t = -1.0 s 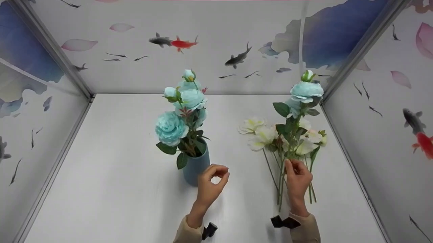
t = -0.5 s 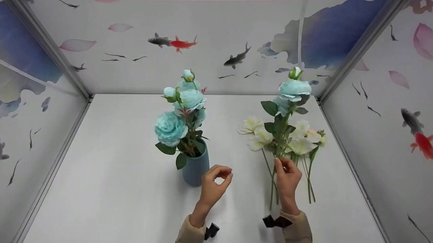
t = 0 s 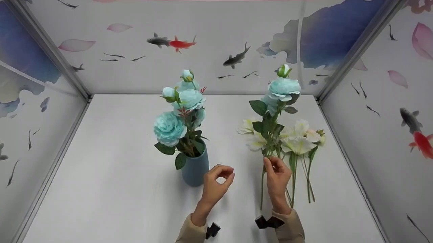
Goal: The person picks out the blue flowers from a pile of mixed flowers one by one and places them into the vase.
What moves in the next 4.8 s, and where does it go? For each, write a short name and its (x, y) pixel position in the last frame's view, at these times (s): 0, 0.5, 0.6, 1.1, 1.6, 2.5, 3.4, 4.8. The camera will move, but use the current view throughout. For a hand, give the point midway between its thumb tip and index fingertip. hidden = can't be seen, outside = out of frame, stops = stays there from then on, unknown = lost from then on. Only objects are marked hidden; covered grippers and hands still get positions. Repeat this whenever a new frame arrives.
blue rose stem with leaves: (273, 116) (263, 116) (262, 116) (253, 117) (250, 120) (237, 119) (211, 99) (187, 75)
left hand: (237, 173) (240, 173) (241, 172) (242, 172) (242, 173) (230, 171) (211, 158) (200, 131)
right hand: (268, 159) (258, 159) (257, 159) (248, 161) (244, 161) (232, 159) (210, 149) (209, 149)

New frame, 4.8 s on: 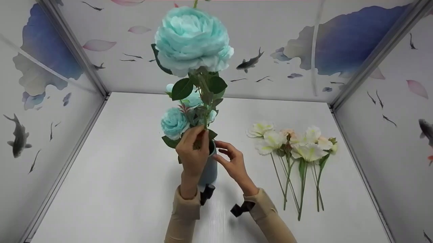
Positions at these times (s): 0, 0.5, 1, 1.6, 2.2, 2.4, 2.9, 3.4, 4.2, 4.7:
blue rose stem with leaves: (200, 76) (213, 79) (185, 92) (191, 97) (198, 102) (199, 106) (202, 114) (212, 124) (216, 130) (208, 127)
left hand: (210, 130) (209, 132) (211, 135) (211, 140) (213, 145) (213, 147) (215, 148) (213, 149) stops

